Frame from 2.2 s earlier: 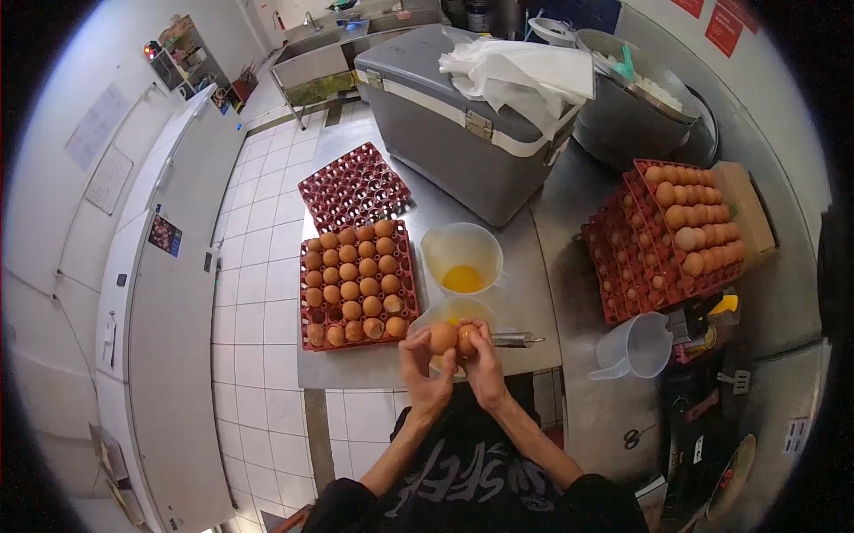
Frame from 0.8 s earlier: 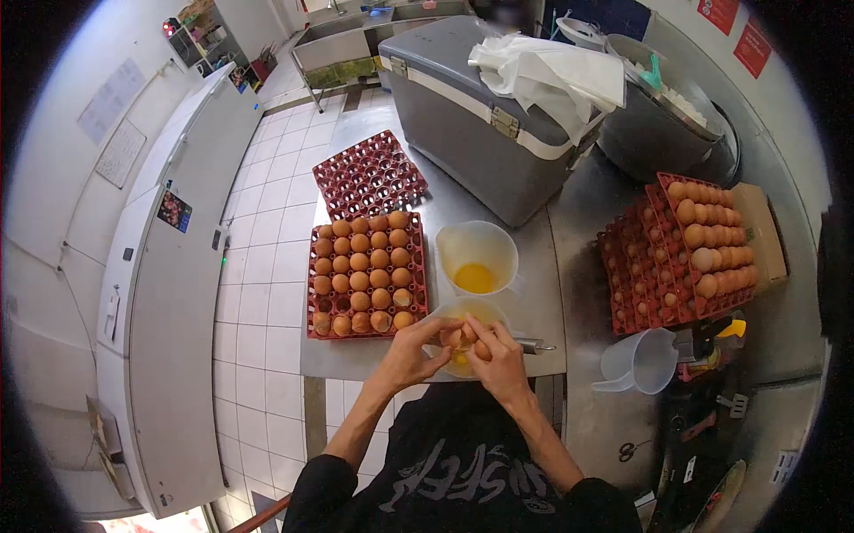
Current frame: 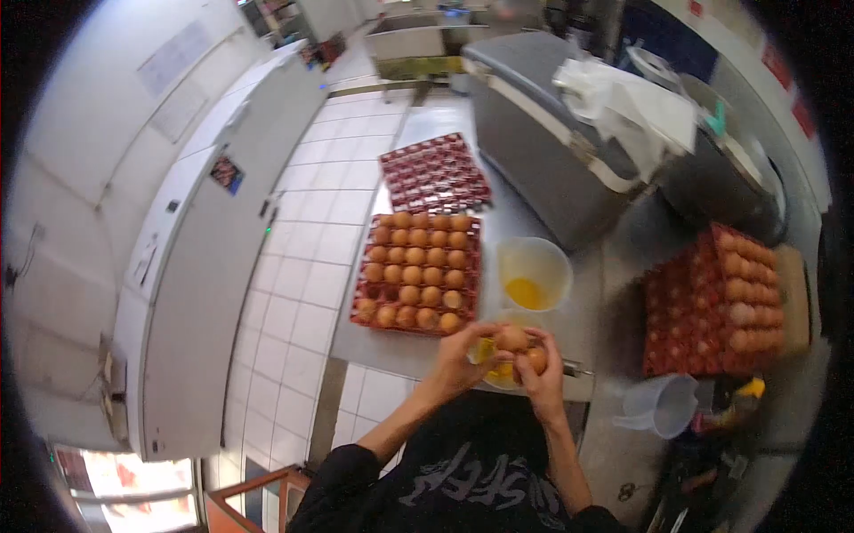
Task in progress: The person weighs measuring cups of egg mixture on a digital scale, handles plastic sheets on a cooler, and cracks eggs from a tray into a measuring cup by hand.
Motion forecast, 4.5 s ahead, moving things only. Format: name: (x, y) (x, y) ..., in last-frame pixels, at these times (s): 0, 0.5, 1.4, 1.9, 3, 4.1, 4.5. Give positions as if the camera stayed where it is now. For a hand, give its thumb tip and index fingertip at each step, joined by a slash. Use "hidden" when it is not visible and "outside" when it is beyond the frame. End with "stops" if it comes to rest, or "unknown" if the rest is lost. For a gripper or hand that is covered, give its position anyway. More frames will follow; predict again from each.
brown egg: (512, 340) (383, 298) (372, 288) stops
brown egg: (534, 360) (520, 362) (508, 352) (532, 350) (528, 361) (524, 365) (525, 371)
brown egg: (410, 294) (409, 294) (409, 293) (512, 340) (503, 349) stops
left hand: (502, 352)/(497, 322) (413, 297)/(390, 278) (419, 296)/(409, 275) (516, 352)/(499, 331) (501, 357)/(503, 332) (495, 358)/(510, 336) (494, 358)/(511, 337)
right hand: (514, 352)/(525, 327) (507, 349)/(502, 338) (513, 347)/(507, 335) (545, 339)/(531, 325) (507, 360)/(515, 332) (510, 368)/(518, 333) (513, 367)/(523, 329)

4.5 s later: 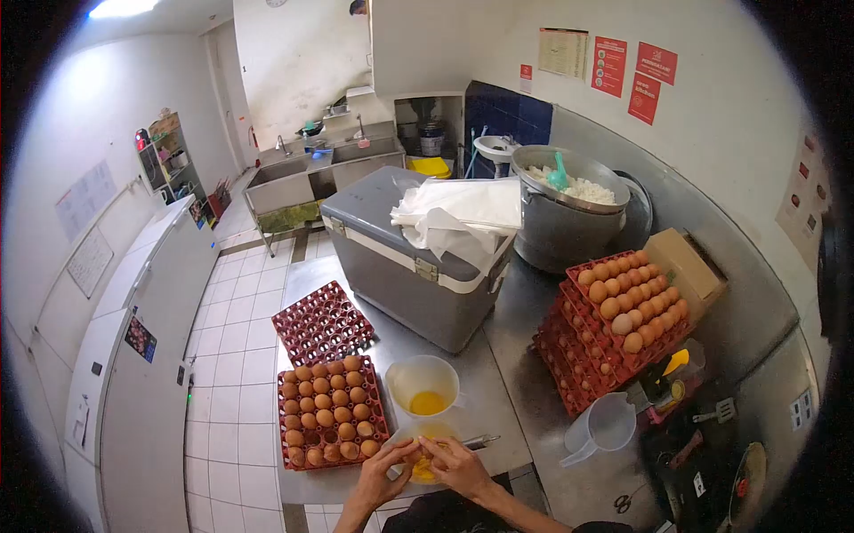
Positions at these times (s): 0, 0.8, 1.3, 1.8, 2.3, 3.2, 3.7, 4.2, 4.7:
brown egg: (415, 454) (419, 454) (421, 451) (303, 427) (312, 436) stops
brown egg: (324, 417) (324, 417) (324, 417) (324, 417) (322, 416) (407, 441) (418, 446) (405, 461) (401, 459)
left hand: (410, 461)/(416, 440) (418, 460)/(406, 444) (425, 457)/(410, 439) (313, 430)/(293, 422) (350, 431)/(344, 417) (409, 449)/(381, 440) (424, 451)/(405, 439) (417, 460)/(416, 437) (417, 456)/(413, 438)
right hand: (431, 462)/(422, 431) (428, 457)/(426, 435) (430, 460)/(434, 440) (428, 458)/(431, 460) (441, 441)/(429, 441) (434, 441)/(422, 432) (441, 446)/(433, 433) (425, 459)/(424, 443) (433, 458)/(426, 432)

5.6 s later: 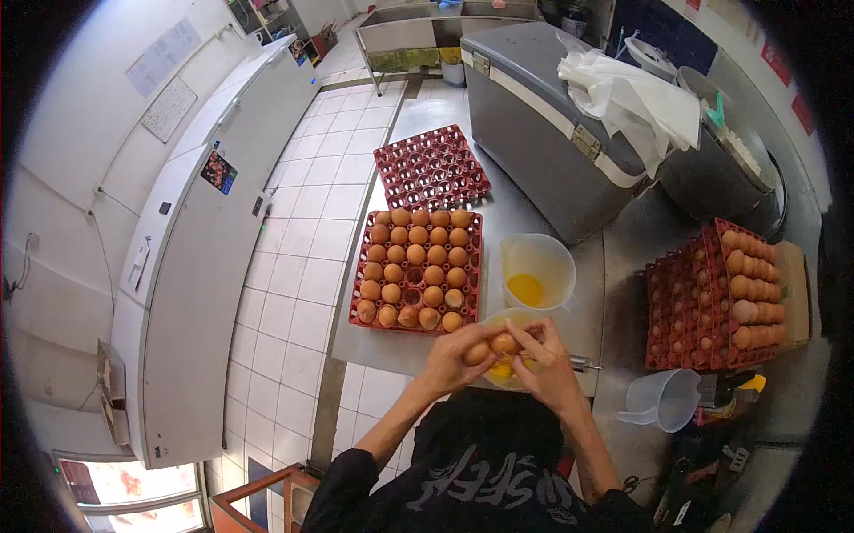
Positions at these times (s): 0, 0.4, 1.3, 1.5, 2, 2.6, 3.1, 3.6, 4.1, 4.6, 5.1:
brown egg: (504, 344) (412, 295) stops
brown egg: (476, 353) (391, 320) (445, 326) (513, 341) (515, 335) (515, 344) (510, 352) (509, 350) (511, 348) (512, 348) (519, 352)
brown egg: (434, 276) (434, 274) (502, 315) (529, 345) (533, 354) (541, 362) (535, 367) (528, 366) (530, 368) (539, 370) (544, 369)
left hand: (495, 354)/(499, 325) (414, 309)/(397, 286) (461, 329)/(430, 305) (529, 349)/(518, 321) (520, 338)/(514, 310) (515, 354)/(514, 324) (505, 357)/(508, 333) (504, 360)/(510, 338) (503, 355)/(517, 333) (495, 358)/(519, 338) (503, 360)/(517, 335)
right hand: (519, 353)/(509, 318) (437, 281)/(428, 261) (512, 310)/(495, 298) (547, 335)/(529, 325) (544, 345)/(529, 334) (521, 357)/(532, 330) (512, 365)/(521, 336) (511, 360)/(523, 337) (517, 359)/(527, 334) (526, 367)/(531, 336) (522, 369)/(530, 334)

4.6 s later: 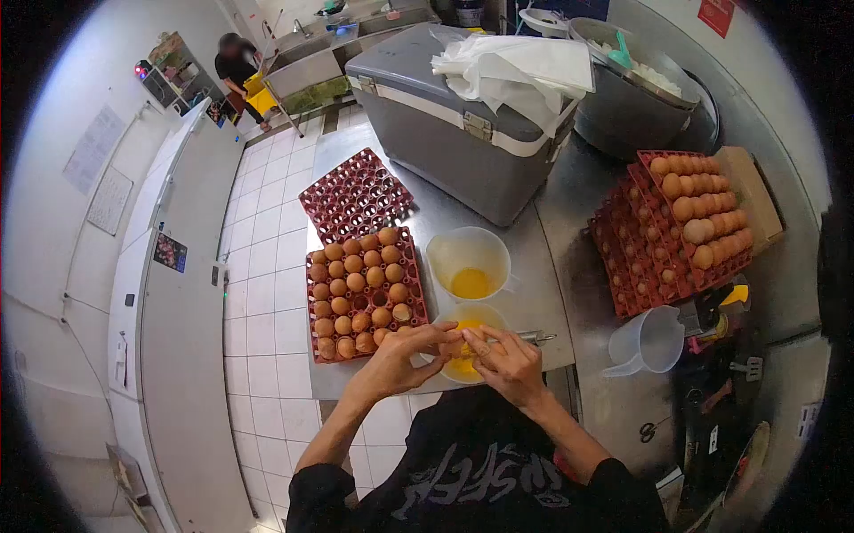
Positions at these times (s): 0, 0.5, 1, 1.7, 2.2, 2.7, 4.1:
brown egg: (458, 344) (467, 345) (364, 303) (356, 302) stops
brown egg: (490, 357) (494, 355) (470, 351) (474, 357) (479, 335) (489, 349) (487, 352)
brown egg: (398, 292) (398, 292) (398, 292) (391, 285) (459, 338) (462, 338) (468, 341)
left hand: (441, 358)/(456, 333) (450, 357)/(455, 330) (370, 305)/(352, 291) (397, 284)/(383, 272) (459, 346)/(434, 332) (447, 335)/(448, 315) (459, 350)/(464, 325)
right hand: (478, 357)/(467, 328) (473, 360)/(468, 326) (451, 345)/(451, 339) (473, 335)/(460, 334) (487, 326)/(469, 313) (471, 347)/(477, 317) (468, 352)/(476, 327)

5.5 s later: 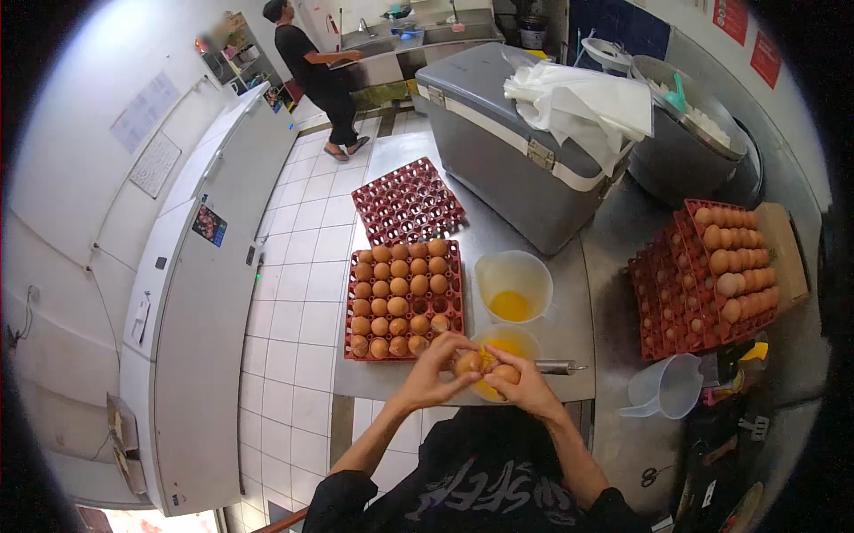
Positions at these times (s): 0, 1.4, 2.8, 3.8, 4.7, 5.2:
brown egg: (506, 376) (507, 357) (509, 354) (439, 305) stops
brown egg: (470, 362) (418, 305) stops
brown egg: (379, 306) (467, 349) (481, 360) (343, 320) (425, 343) (487, 356)
brown egg: (360, 306) (360, 306) (360, 306) (359, 308) (447, 336) (508, 351)
left hand: (479, 373)/(477, 342) (476, 356)/(454, 343) (491, 370)/(497, 344) (360, 301)/(345, 302) (448, 350)/(435, 315) (494, 358)/(472, 335)
right hand: (486, 374)/(486, 344) (513, 346)/(502, 335) (509, 369)/(509, 336) (435, 312)/(438, 303) (449, 322)/(441, 319) (514, 352)/(505, 336)

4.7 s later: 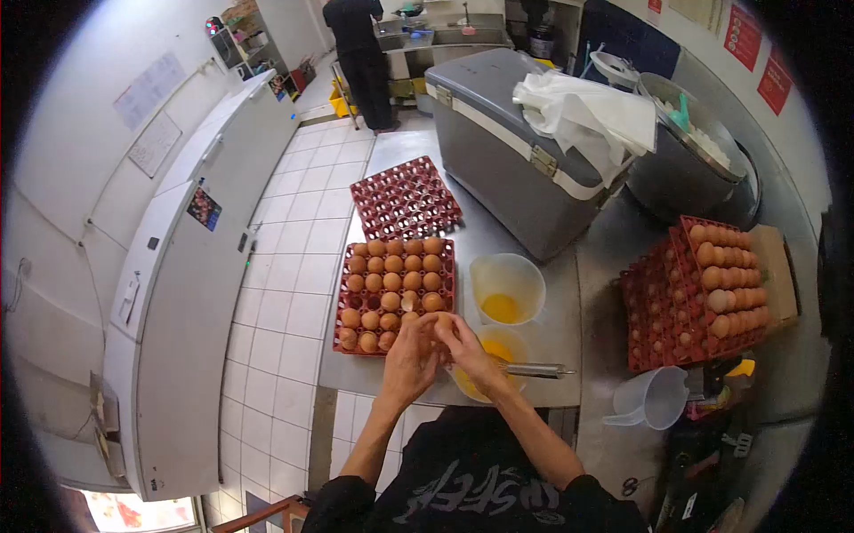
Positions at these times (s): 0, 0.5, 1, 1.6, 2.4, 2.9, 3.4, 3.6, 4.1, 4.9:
brown egg: (418, 338) (478, 354) (490, 358) (471, 375) (463, 362) (466, 360) (460, 357) (461, 359) (446, 355) (343, 295)
brown egg: (439, 333) (501, 352) (509, 367) (499, 373) (493, 363) (495, 361) (492, 356) (492, 356) (479, 350) (397, 308)
left hand: (440, 347)/(429, 311) (485, 357)/(466, 333) (495, 363)/(491, 336) (488, 379)/(492, 354) (486, 365)/(487, 347) (491, 362)/(489, 348) (485, 361)/(487, 343) (486, 361)/(489, 342) (473, 357)/(469, 336) (357, 282)/(340, 279)
right hand: (443, 320)/(434, 316) (505, 353)/(496, 337) (513, 354)/(504, 345) (493, 385)/(496, 358) (491, 367)/(488, 353) (491, 366)/(494, 343) (508, 371)/(502, 333) (511, 370)/(501, 333) (482, 364)/(480, 325) (450, 353)/(448, 329)

